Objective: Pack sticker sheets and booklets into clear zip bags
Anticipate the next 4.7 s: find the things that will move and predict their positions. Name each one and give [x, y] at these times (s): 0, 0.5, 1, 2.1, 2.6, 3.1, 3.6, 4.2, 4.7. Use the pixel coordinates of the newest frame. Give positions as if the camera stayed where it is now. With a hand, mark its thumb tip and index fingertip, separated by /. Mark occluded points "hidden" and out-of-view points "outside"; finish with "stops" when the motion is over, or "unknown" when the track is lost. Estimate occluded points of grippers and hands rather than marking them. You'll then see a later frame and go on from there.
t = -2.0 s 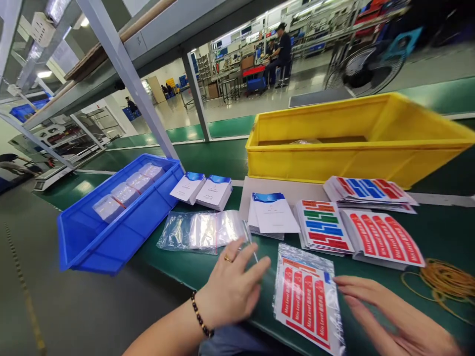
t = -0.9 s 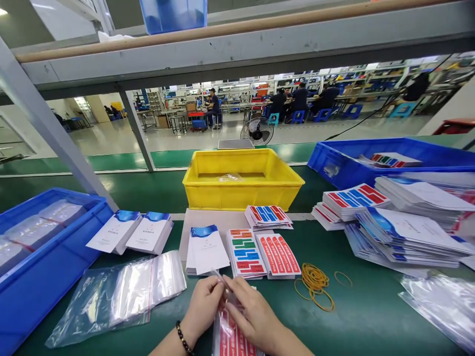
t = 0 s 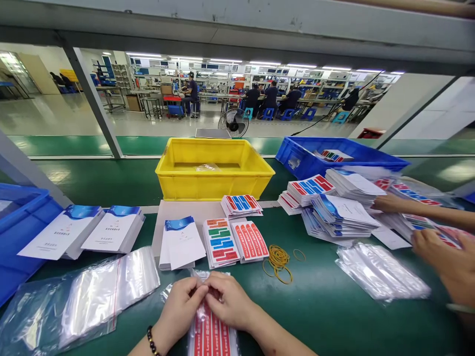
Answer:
clear zip bag: [206, 311] [207, 313] [201, 304] [203, 317] [210, 287] [231, 324] [212, 329] [232, 311] [232, 313]
white and blue booklet: [184, 241] [184, 241] [184, 241] [188, 253] [207, 313] [207, 308] [203, 287] hidden hidden
multicolour sticker sheet: [220, 241] [220, 241] [220, 241] [220, 241] [220, 241] [218, 243] [214, 243] [201, 296] [201, 296]
left hand: [207, 284]/[200, 301] [206, 287]/[195, 304] [196, 276]/[193, 282] [175, 276]/[207, 278] [201, 317]/[215, 313] [204, 289]/[213, 295] [190, 268]/[200, 267] [198, 271]/[204, 276] [198, 271]/[204, 277]
right hand: [209, 295]/[209, 299] [212, 282]/[217, 296] [211, 289]/[204, 290] [212, 262]/[196, 260] [231, 257]/[223, 247] [229, 261]/[221, 253] [227, 262]/[217, 256] [245, 249]/[244, 246] [251, 256]/[246, 247]

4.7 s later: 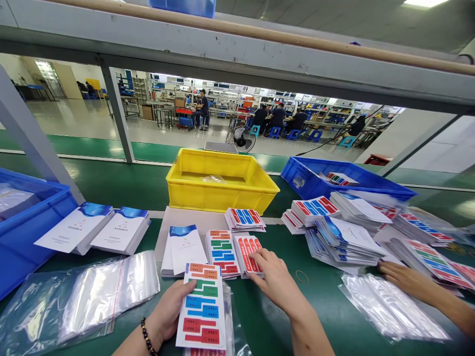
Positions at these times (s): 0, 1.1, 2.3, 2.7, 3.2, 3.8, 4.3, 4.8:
clear zip bag: [232, 326] [206, 348] [207, 346] [205, 330] [207, 329] [208, 330] [212, 331] [211, 334]
multicolour sticker sheet: [201, 305] [199, 265] [205, 260] hidden hidden hidden hidden hidden
red sticker sheet: [250, 253] [205, 303] [209, 294] [205, 341] [206, 341] [207, 338] stops
left hand: [200, 278]/[205, 286] [203, 287]/[210, 289] [204, 293]/[203, 300] [206, 291]/[204, 285] [205, 293]/[197, 299] [202, 300]/[203, 284] outside/[243, 331] [155, 291]/[156, 302]
right hand: [253, 270]/[248, 260] [227, 272]/[224, 256] [221, 277]/[215, 262] [215, 302]/[208, 299] [213, 297]/[214, 298] [213, 288]/[211, 285] [227, 273]/[221, 272] [227, 280]/[223, 280]

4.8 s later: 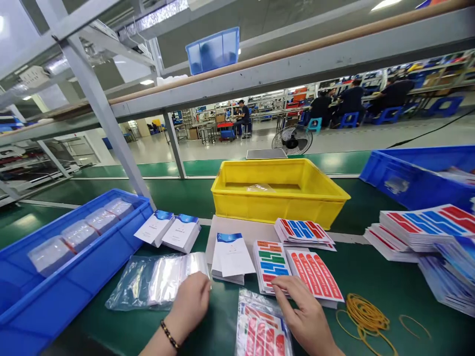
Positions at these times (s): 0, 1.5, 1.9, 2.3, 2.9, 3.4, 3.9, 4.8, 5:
clear zip bag: [196, 269] [247, 307] [251, 318] [259, 319] [257, 325] [256, 324] [251, 325] [251, 323] [252, 327]
white and blue booklet: [235, 254] [235, 254] [235, 254] [235, 254] [235, 254] [235, 254] [236, 258] [236, 267] [248, 275]
left hand: [208, 283]/[210, 294] [256, 297]/[248, 312] [253, 303]/[244, 315] [251, 307]/[243, 314] [250, 304]/[254, 302] [252, 316]/[248, 323] [239, 278]/[258, 307] [221, 260]/[243, 269] [237, 274]/[253, 284]
right hand: [276, 290]/[272, 288] [256, 307]/[257, 316] [258, 304]/[264, 322] [267, 289]/[276, 309] [265, 308]/[265, 319] [261, 280]/[250, 272] [257, 273]/[246, 265] [258, 288]/[250, 274] [263, 275]/[261, 262]

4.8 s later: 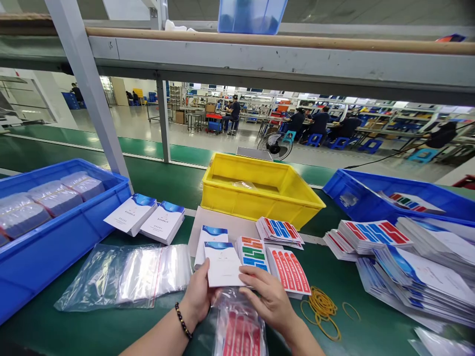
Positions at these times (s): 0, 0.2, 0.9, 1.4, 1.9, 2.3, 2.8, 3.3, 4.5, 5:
clear zip bag: [237, 321] [240, 327] [240, 328] [238, 320] [246, 328] [228, 290] [229, 289] hidden [280, 337] [278, 331]
white and blue booklet: [223, 263] [234, 271] [237, 270] [231, 241] [250, 274] [252, 319] [247, 319] [225, 324] hidden hidden
multicolour sticker sheet: [253, 254] [253, 254] [253, 254] [253, 254] [253, 254] [253, 254] [260, 255] [247, 296] [239, 300] [238, 298]
left hand: [210, 256]/[230, 264] [228, 272]/[240, 280] [229, 272]/[238, 279] [240, 292]/[244, 322] [226, 279]/[252, 298] [248, 333]/[259, 326] [244, 298]/[252, 315] [240, 280]/[247, 290] [237, 276]/[242, 285] [233, 272]/[239, 282]
right hand: [246, 285]/[240, 271] [250, 271]/[246, 258] [247, 274]/[249, 262] [240, 242]/[244, 247] [263, 271]/[266, 283] [264, 281]/[254, 258] [275, 269]/[267, 264] [237, 330]/[239, 324] [291, 287]/[288, 280] [306, 280]/[290, 269]

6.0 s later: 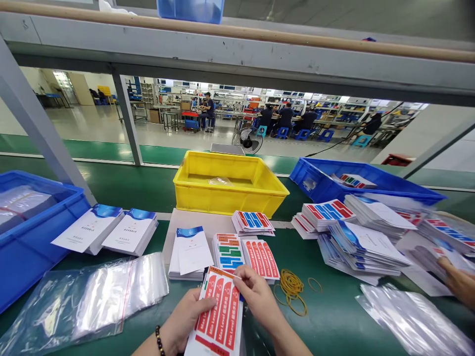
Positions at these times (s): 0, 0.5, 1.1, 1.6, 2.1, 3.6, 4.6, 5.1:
clear zip bag: hidden hidden [219, 339] [217, 328] [219, 327] [221, 331] [223, 333] hidden
multicolour sticker sheet: [219, 271] [215, 273] [234, 248] hidden hidden hidden hidden hidden
red sticker sheet: [219, 312] [217, 314] [231, 280] [217, 340] [221, 342] [223, 337] stops
clear zip bag: hidden hidden hidden hidden hidden hidden [177, 293] [208, 318]
left hand: [220, 300]/[224, 303] [218, 298]/[222, 295] [214, 309]/[216, 318] [214, 296]/[212, 303] [216, 295]/[208, 303] outside/[258, 341] [173, 294]/[167, 312] [218, 281]/[214, 303]
right hand: [234, 277]/[239, 286] [229, 286]/[230, 282] [248, 266]/[248, 262] [226, 298]/[224, 304] [226, 306]/[218, 286] [233, 281]/[228, 283] [219, 297]/[212, 309] [222, 303]/[211, 297]

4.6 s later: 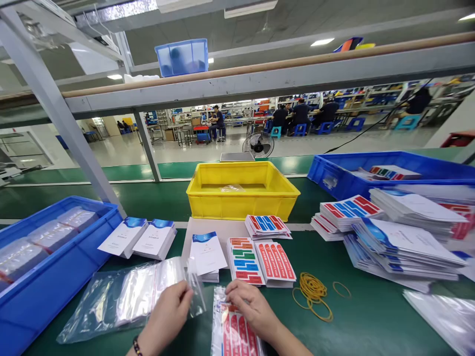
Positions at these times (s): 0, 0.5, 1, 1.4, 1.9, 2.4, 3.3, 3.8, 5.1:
clear zip bag: [194, 289] [222, 312] [225, 306] [233, 310] [230, 309] [232, 314] [245, 313] [256, 316] [257, 319]
white and blue booklet: [208, 252] [208, 252] [208, 252] [208, 252] [208, 252] [208, 252] [227, 305] [232, 305] hidden
multicolour sticker sheet: [244, 260] [244, 260] [244, 260] [244, 260] [244, 260] [244, 260] [244, 260] [244, 246] [227, 306]
left hand: [191, 290]/[187, 305] [230, 279]/[228, 300] [231, 292]/[222, 306] [229, 300]/[220, 308] [220, 282]/[221, 288] [225, 308]/[219, 318] [217, 287]/[227, 288] [221, 284]/[234, 287] [224, 281]/[229, 284]
right hand: [231, 292]/[226, 304] [235, 299]/[225, 294] [233, 294]/[239, 310] [242, 285]/[242, 299] [237, 294]/[231, 298] [242, 279]/[235, 278] [250, 276]/[241, 262] [257, 263]/[248, 257] [270, 262]/[275, 269]

